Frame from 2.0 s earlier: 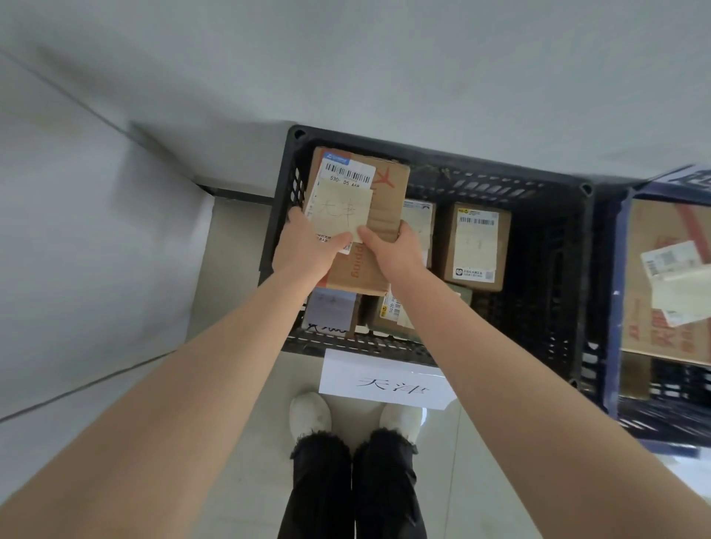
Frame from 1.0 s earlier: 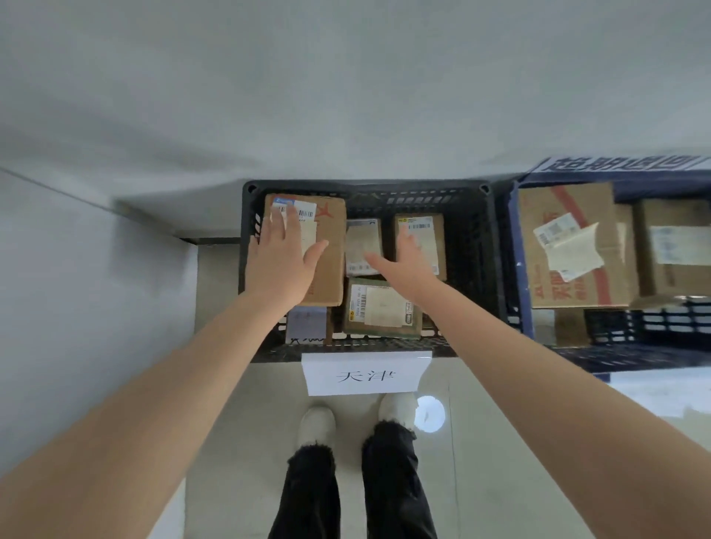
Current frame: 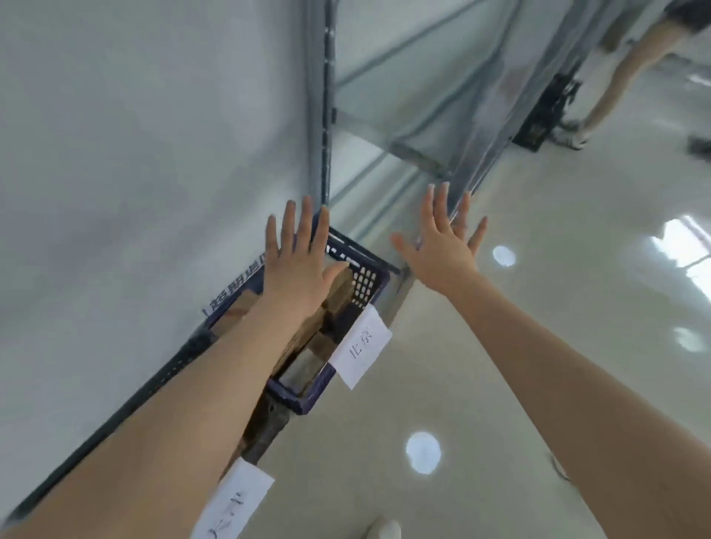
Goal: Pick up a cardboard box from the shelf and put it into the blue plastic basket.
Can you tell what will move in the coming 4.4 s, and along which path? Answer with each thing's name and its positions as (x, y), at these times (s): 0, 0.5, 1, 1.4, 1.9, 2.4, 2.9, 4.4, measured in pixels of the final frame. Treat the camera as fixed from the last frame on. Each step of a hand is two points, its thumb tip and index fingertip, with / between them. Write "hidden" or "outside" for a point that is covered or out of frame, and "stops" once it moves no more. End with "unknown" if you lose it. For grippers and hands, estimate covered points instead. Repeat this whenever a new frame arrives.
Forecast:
left hand: (347, 255)/(323, 203) outside (702, 31)/outside (689, 32)/outside (669, 23)/outside (655, 18)/outside (645, 16)/outside (526, 77)/(507, 99)
right hand: (390, 231)/(427, 186) outside outside outside outside (698, 17)/outside (676, 6)/outside (543, 65)/(529, 76)

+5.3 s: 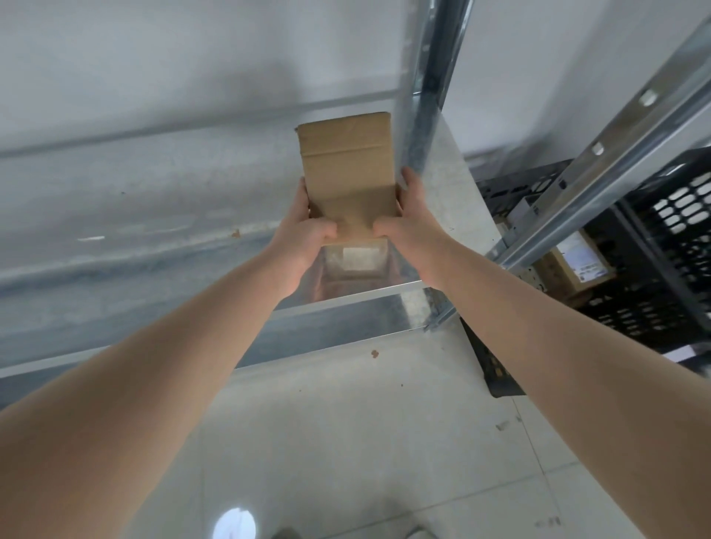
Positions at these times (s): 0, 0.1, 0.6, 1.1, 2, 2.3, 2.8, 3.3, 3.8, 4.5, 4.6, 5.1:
small cardboard box with blue-marked barcode label: (349, 179) (350, 180) (354, 201) (349, 188) (349, 182) (333, 195) (289, 196) outside hidden hidden hidden hidden
left hand: (325, 238)/(336, 191) (330, 228)/(340, 189) (298, 131)/(338, 164) (323, 202)/(322, 188) (320, 211)/(321, 186) (340, 196)/(312, 182) (286, 214)/(267, 191) outside unknown
right hand: (375, 233)/(392, 174) (372, 228)/(378, 177) (373, 130)/(372, 172) (362, 205)/(367, 189) (369, 212)/(381, 194) (336, 189)/(362, 181) (300, 213)/(304, 186) outside/(10, 337) unknown

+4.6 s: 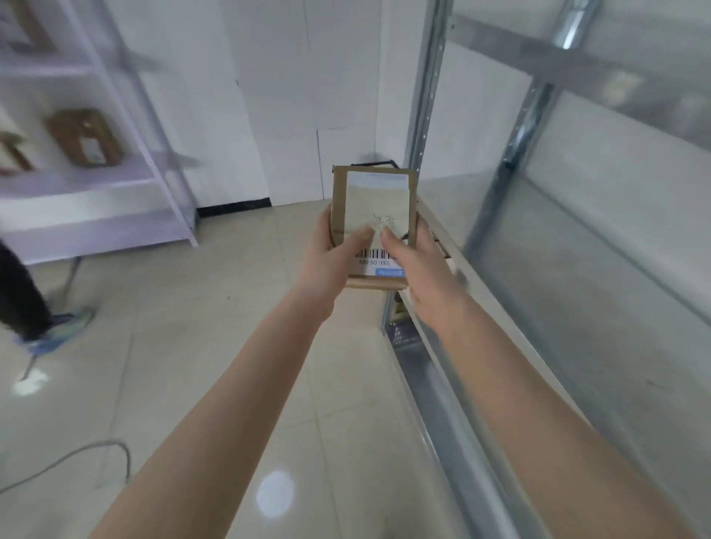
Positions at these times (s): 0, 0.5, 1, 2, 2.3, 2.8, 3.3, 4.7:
small cardboard box with blue-marked barcode label: (374, 226) (304, 128) (350, 116) (396, 155) (406, 194) (402, 251) (404, 260) (404, 258)
left hand: (370, 230)/(358, 210) (298, 127)/(294, 117) (344, 113)/(343, 111) (396, 143)/(399, 152) (407, 181)/(407, 189) (403, 242)/(401, 247) (405, 249)/(404, 253) (402, 251)/(401, 254)
right hand: (380, 228)/(386, 203) (305, 129)/(312, 121) (352, 115)/(357, 113) (401, 142)/(420, 168) (410, 195)/(411, 203) (406, 250)/(407, 258) (409, 261)/(410, 270) (408, 259)/(409, 265)

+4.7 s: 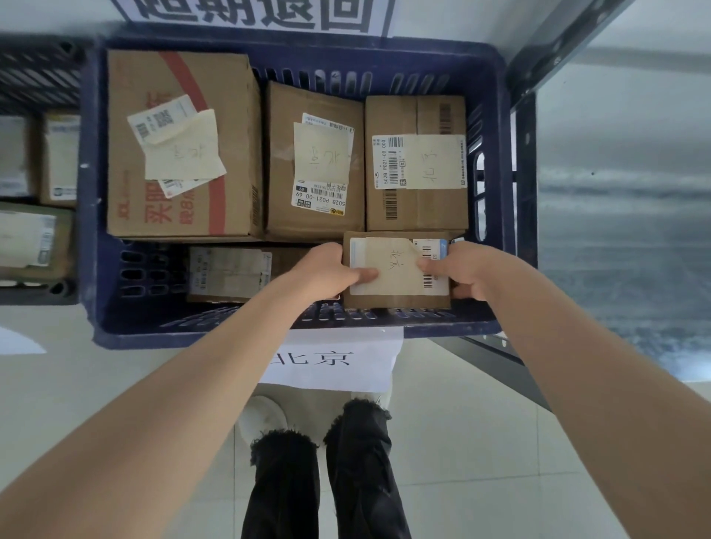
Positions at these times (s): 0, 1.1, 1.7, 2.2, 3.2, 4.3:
small cardboard box with blue-marked barcode label: (397, 269) (388, 272) (386, 274) (386, 274) (377, 271) (366, 276)
left hand: (379, 269)/(364, 262) (385, 246)/(355, 246) (390, 251)/(355, 251) (375, 252)/(357, 251) (374, 263)/(343, 261) (361, 271)/(335, 272)
right hand: (417, 263)/(424, 263) (409, 269)/(413, 266) (407, 272)/(410, 266) (391, 250)/(393, 255) (376, 270)/(390, 265) (370, 275)/(390, 275)

